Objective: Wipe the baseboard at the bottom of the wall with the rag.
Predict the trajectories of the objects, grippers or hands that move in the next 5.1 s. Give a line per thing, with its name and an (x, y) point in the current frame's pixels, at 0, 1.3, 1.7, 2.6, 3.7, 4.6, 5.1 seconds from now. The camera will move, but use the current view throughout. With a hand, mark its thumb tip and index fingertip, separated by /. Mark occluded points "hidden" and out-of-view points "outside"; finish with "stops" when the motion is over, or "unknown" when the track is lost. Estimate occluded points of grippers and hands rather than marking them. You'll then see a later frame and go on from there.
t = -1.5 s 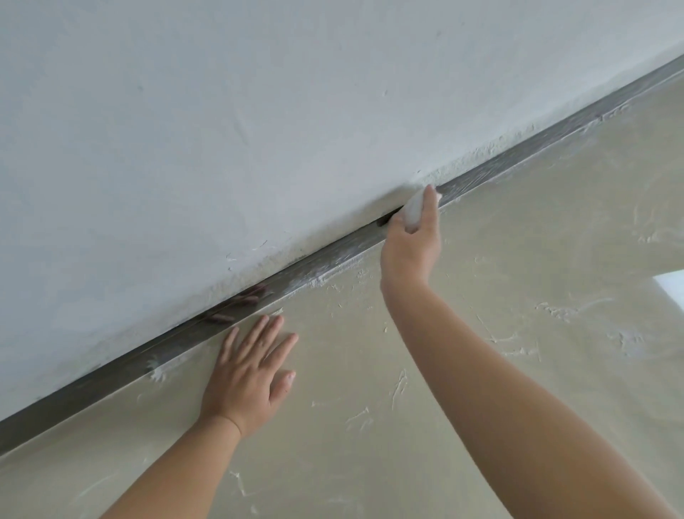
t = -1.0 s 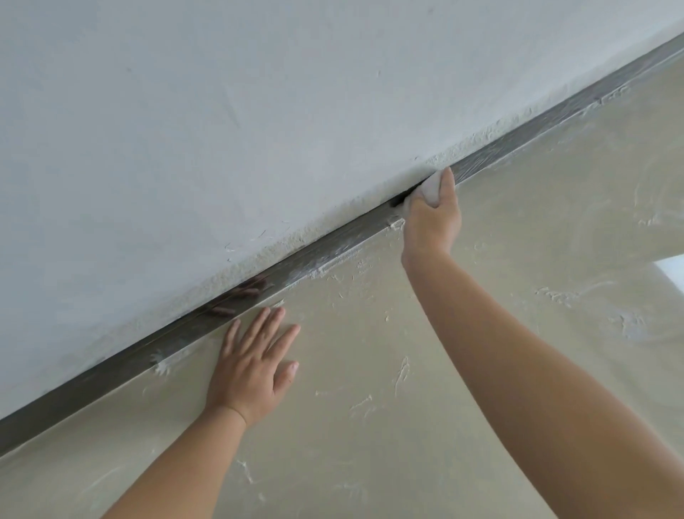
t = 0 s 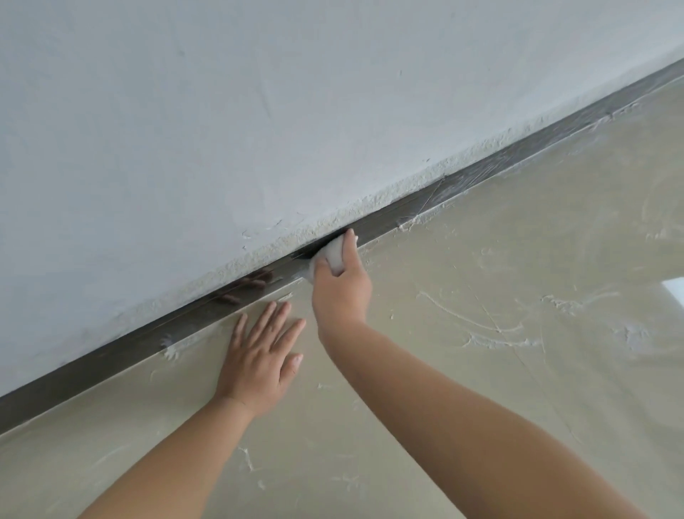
small white rag: (332, 255) (286, 261) (393, 224) (386, 231) (336, 251) (156, 339) (343, 283)
left hand: (298, 338)/(295, 316) (248, 365)/(247, 340) (248, 363)/(250, 342) (246, 365)/(250, 343) (245, 375)/(250, 343) (117, 437)/(124, 414) (228, 372)/(230, 348)
right hand: (321, 262)/(344, 229) (271, 275)/(306, 237) (382, 245)/(407, 212) (373, 245)/(402, 221) (327, 259)/(353, 229) (140, 363)/(153, 328) unknown

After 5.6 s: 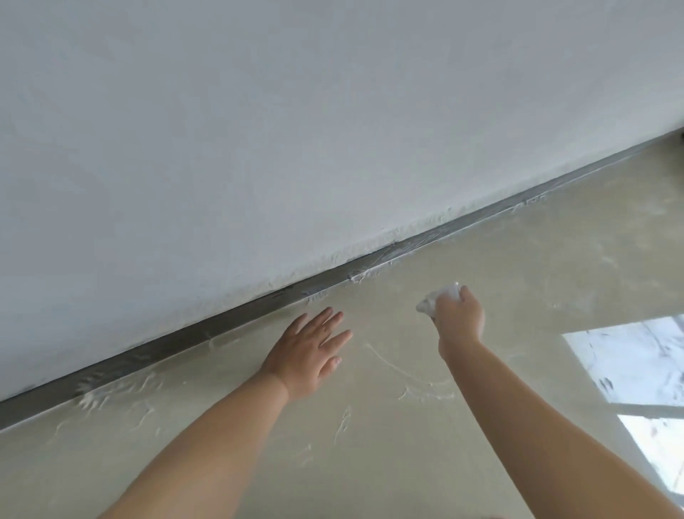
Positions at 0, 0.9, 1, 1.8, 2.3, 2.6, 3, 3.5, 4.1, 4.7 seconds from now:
small white rag: (438, 300) (470, 253) (476, 251) (481, 249) (461, 252) (475, 236) (475, 237) (465, 228) (453, 233) (447, 237)
left hand: (334, 358)/(342, 341) (407, 300)/(377, 313) (413, 301)/(383, 318) (397, 319)/(383, 311) (382, 315)/(382, 294) (379, 313)/(366, 303) stops
right hand: (444, 303)/(436, 293) (481, 257)/(466, 237) (478, 252)/(469, 236) (481, 248)/(477, 230) (463, 252)/(463, 235) (467, 234)/(481, 221) (470, 238)/(479, 223) (455, 233)/(471, 217) (452, 231)/(463, 216) (442, 236)/(455, 222)

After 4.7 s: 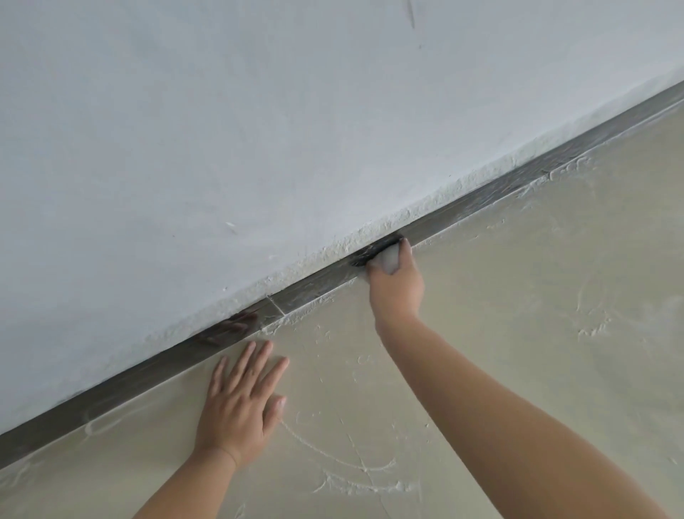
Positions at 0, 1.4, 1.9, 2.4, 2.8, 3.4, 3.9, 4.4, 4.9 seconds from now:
small white rag: (386, 259) (391, 251) (312, 289) (360, 266) (255, 324) (314, 298) (416, 234) (423, 234) (327, 282)
left hand: (280, 384)/(281, 353) (280, 383)/(281, 352) (261, 402)/(257, 373) (228, 408)/(230, 384) (224, 407)/(222, 385) (224, 408)/(225, 384) (227, 407)/(227, 385) (228, 405)/(228, 381) (225, 405)/(226, 378)
right hand: (372, 261)/(401, 234) (384, 258)/(407, 231) (294, 294)/(328, 261) (354, 284)/(377, 253) (250, 337)/(281, 301) (312, 309)/(339, 272) (411, 251)/(408, 220) (419, 249)/(440, 216) (318, 296)/(348, 255)

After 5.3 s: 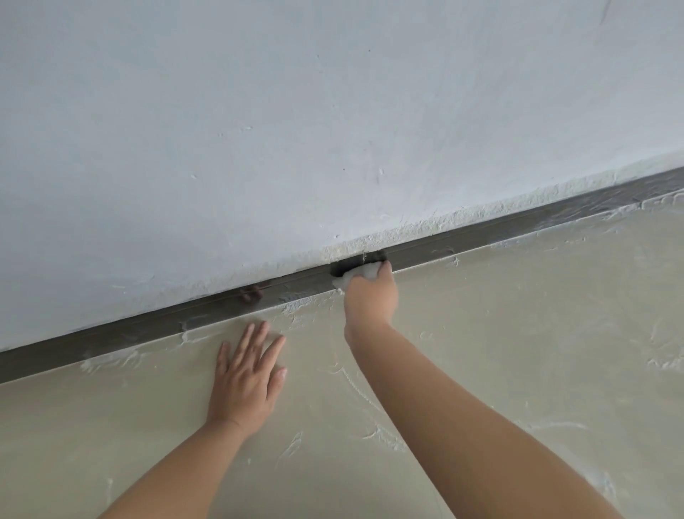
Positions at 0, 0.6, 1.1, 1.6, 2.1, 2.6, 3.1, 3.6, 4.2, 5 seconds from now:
small white rag: (361, 273) (434, 252) (337, 282) (385, 263) (301, 292) (437, 249) (434, 245) (599, 204) (631, 246) outside
left hand: (280, 352)/(278, 334) (275, 353)/(272, 334) (270, 357)/(266, 342) (271, 359)/(264, 331) (244, 364)/(235, 347) (289, 361)/(287, 337) (318, 341)/(314, 328) (407, 349)/(406, 337) (514, 304)/(501, 302) (581, 293)/(536, 300)
right hand: (360, 286)/(375, 260) (420, 264)/(437, 236) (327, 297)/(337, 274) (376, 263)/(387, 254) (289, 305)/(311, 279) (428, 239)/(443, 242) (420, 254)/(435, 249) (595, 212)/(599, 203) (640, 245)/(633, 226) outside

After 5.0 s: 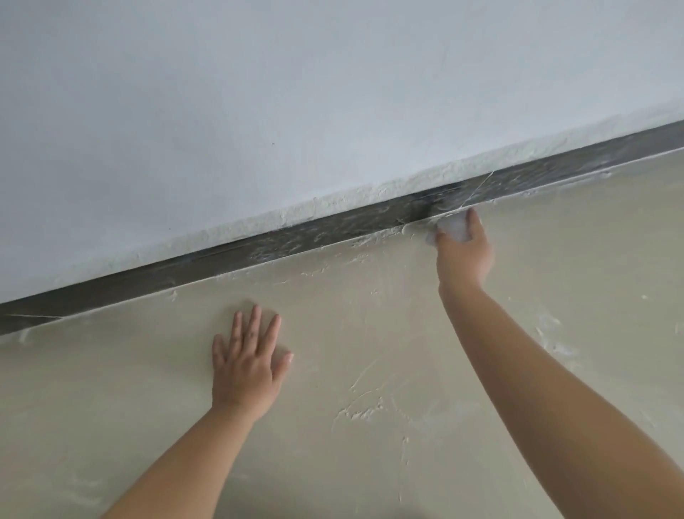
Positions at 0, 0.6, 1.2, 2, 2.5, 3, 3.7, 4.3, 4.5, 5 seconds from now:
small white rag: (451, 226) (443, 210) (455, 191) (459, 184) (454, 202) (407, 220) (412, 217) (421, 213) (377, 222) (346, 231)
left hand: (288, 336)/(275, 332) (285, 328)/(278, 313) (268, 331)/(273, 311) (260, 338)/(266, 310) (261, 338)/(266, 310) (261, 337)/(267, 311) (259, 335)/(267, 312) (259, 333)/(266, 310) (258, 333)/(265, 311) (224, 342)/(232, 320)
right hand: (442, 227)/(471, 206) (441, 222)/(468, 197) (449, 200)/(469, 171) (451, 207)/(476, 184) (434, 224)/(475, 196) (394, 230)/(432, 206) (379, 222)/(425, 198) (397, 227)/(439, 198) (352, 232)/(400, 204) (330, 251)/(365, 217)

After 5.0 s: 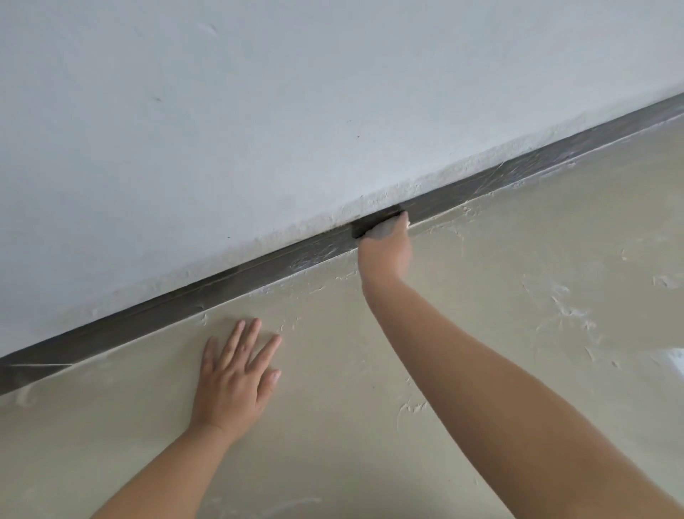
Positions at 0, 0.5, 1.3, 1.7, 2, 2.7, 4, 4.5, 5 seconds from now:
small white rag: (383, 229) (435, 200) (480, 186) (451, 195) (377, 231) (486, 183) (270, 268) (393, 224) (321, 257)
left hand: (277, 356)/(273, 335) (281, 347)/(275, 328) (295, 331)/(285, 315) (292, 329)/(286, 314) (289, 327)/(285, 313) (287, 326)/(284, 314) (230, 350)/(225, 342) (238, 371)/(234, 341) (240, 351)/(237, 336)
right hand: (372, 249)/(396, 215) (415, 213)/(446, 189) (465, 196)/(474, 176) (442, 206)/(471, 178) (361, 235)/(399, 209) (461, 195)/(477, 170) (250, 280)/(290, 250) (384, 244)/(411, 211) (312, 268)/(339, 240)

